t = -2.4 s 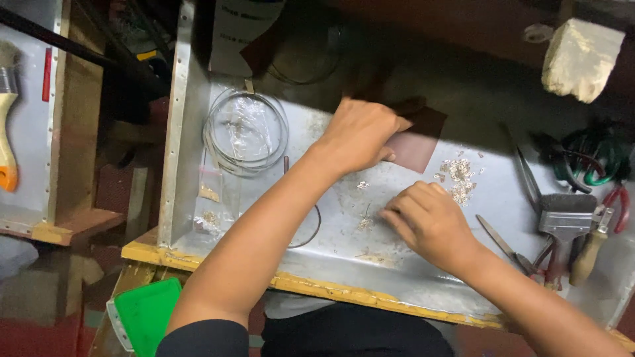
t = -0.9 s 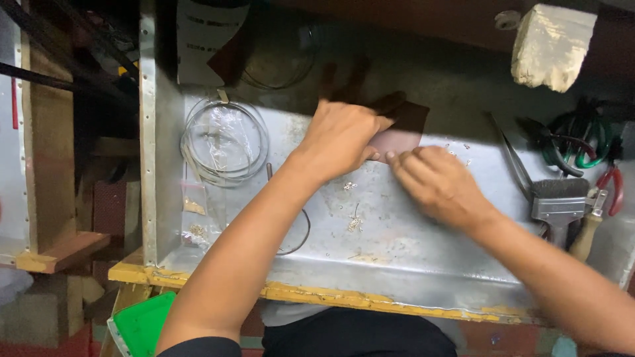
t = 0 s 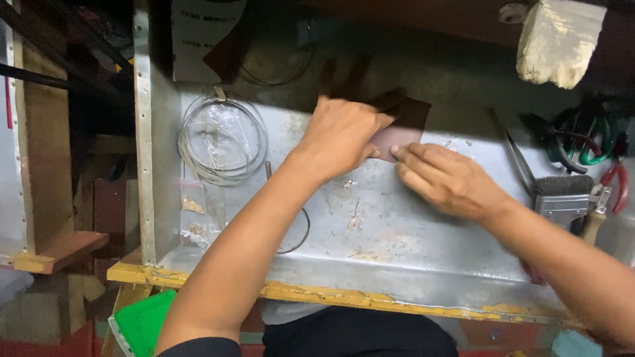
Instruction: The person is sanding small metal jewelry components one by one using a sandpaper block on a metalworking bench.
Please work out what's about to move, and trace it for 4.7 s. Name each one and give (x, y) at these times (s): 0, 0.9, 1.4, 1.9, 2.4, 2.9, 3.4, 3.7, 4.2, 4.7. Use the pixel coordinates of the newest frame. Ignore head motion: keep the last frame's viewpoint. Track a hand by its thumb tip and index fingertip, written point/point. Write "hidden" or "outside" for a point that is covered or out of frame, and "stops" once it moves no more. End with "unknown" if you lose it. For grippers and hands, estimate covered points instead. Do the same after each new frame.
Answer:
small silver jewelry component: (394, 153) (385, 158) (378, 161) hidden hidden hidden hidden hidden hidden hidden
right hand: (401, 176)/(398, 166) (394, 160)/(390, 164) (381, 176)/(386, 175) (393, 167)/(394, 157) (406, 145)/(413, 141) (425, 134)/(427, 138) (414, 147)/(415, 154) (432, 134)/(427, 137) (406, 162)/(405, 162) (404, 150)/(405, 151)

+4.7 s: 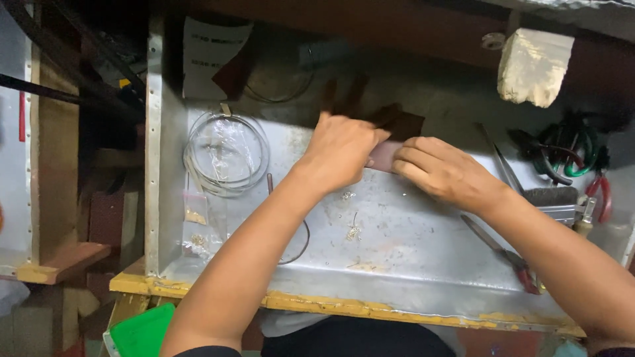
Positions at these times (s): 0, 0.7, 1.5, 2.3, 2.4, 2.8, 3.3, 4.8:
small silver jewelry component: hidden (396, 161) hidden hidden hidden hidden (374, 185) hidden
left hand: (366, 162)/(377, 145) (368, 163)/(378, 146) (366, 163)/(377, 145) (367, 163)/(375, 148) (366, 163)/(375, 147) (368, 162)/(378, 145) (369, 162)/(376, 145) (370, 161)/(388, 129)
right hand: (400, 162)/(401, 163) (401, 166)/(399, 169) (392, 188)/(394, 181) (392, 181)/(389, 180) (417, 153)/(419, 150) (414, 151)/(414, 156) (382, 190)/(376, 190) (425, 198)/(421, 194)

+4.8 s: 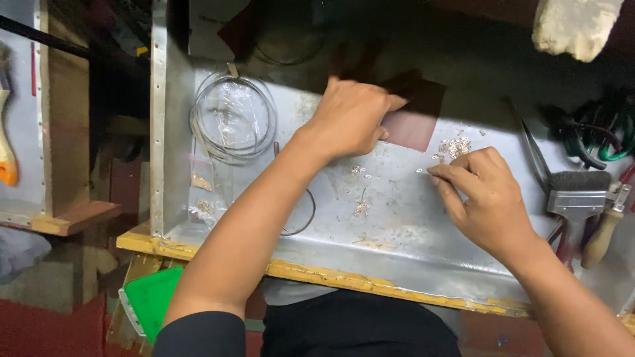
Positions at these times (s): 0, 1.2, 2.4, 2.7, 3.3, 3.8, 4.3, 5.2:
small silver jewelry link: hidden hidden hidden hidden hidden hidden (463, 178) (510, 199)
left hand: (382, 134)/(403, 100) (402, 139)/(401, 98) (402, 137)/(399, 107) (394, 128)/(398, 105) (396, 130)/(401, 100) (392, 129)/(397, 106) (397, 129)/(401, 103) (399, 130)/(398, 102)
right hand: (438, 175)/(433, 170) (491, 174)/(469, 154) (476, 149)/(478, 144) (472, 151)/(472, 146) (445, 157)/(449, 154) (358, 171)/(363, 174) (470, 167)/(466, 183) (531, 200)/(515, 198)

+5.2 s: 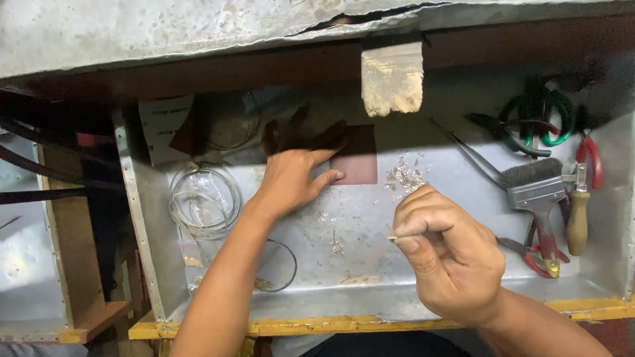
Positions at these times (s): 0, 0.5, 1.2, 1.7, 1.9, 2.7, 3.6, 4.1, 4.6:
small silver jewelry link: (393, 238) (398, 237) (399, 230) (395, 229) (394, 230) (384, 222) hidden hidden hidden
right hand: (404, 237)/(400, 235) (411, 234)/(408, 233) (411, 224)/(405, 230) (406, 222)/(402, 231) (407, 222)/(402, 232) (394, 211)/(396, 228) (332, 245)/(334, 244) (361, 177)/(363, 178) (362, 183)/(358, 183)

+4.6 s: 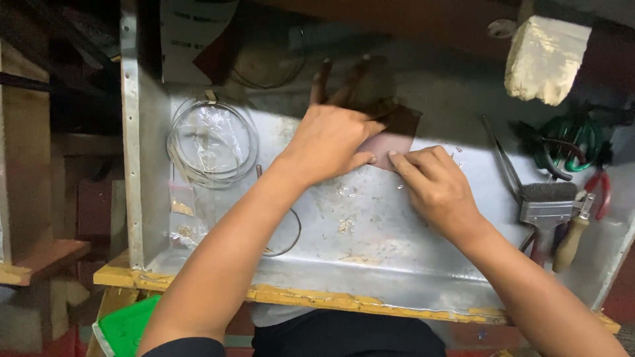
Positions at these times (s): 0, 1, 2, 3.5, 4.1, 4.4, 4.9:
left hand: (375, 159)/(382, 130) (369, 159)/(381, 129) (370, 162)/(383, 131) (368, 157)/(376, 134) (369, 162)/(380, 135) (368, 161)/(371, 140) (367, 158)/(374, 136)
right hand: (398, 163)/(393, 162) (416, 146)/(412, 139) (406, 159)/(403, 167) (390, 172)/(390, 163) (384, 186)/(391, 182) (383, 184)/(386, 179) (393, 171)/(394, 176)

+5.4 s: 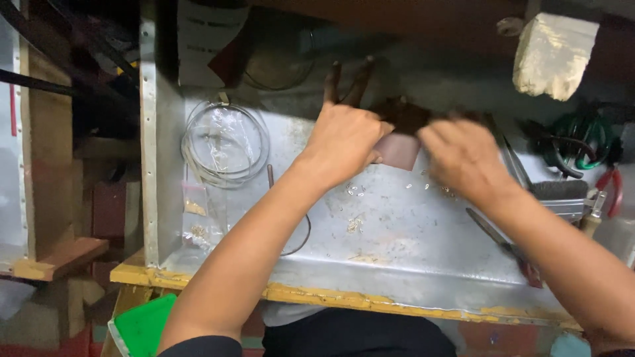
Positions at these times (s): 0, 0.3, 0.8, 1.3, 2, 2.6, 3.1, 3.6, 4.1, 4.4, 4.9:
small silver jewelry component: hidden hidden hidden hidden hidden hidden (400, 155) (398, 156) (391, 162) (389, 161) hidden
left hand: (380, 161)/(383, 139) (379, 160)/(402, 118) (379, 161)/(384, 133) (380, 166)/(384, 134) (379, 160)/(383, 132) (379, 162)/(383, 132) (378, 160)/(381, 134) stops
right hand: (430, 146)/(426, 142) (377, 195)/(379, 193) (371, 197)/(371, 196) (370, 194)/(369, 192) (361, 223)/(362, 222) (359, 226)/(364, 224) (406, 151)/(406, 152) (408, 163)/(401, 161) (399, 169)/(399, 170) (396, 173)/(401, 176) (416, 150)/(418, 153)

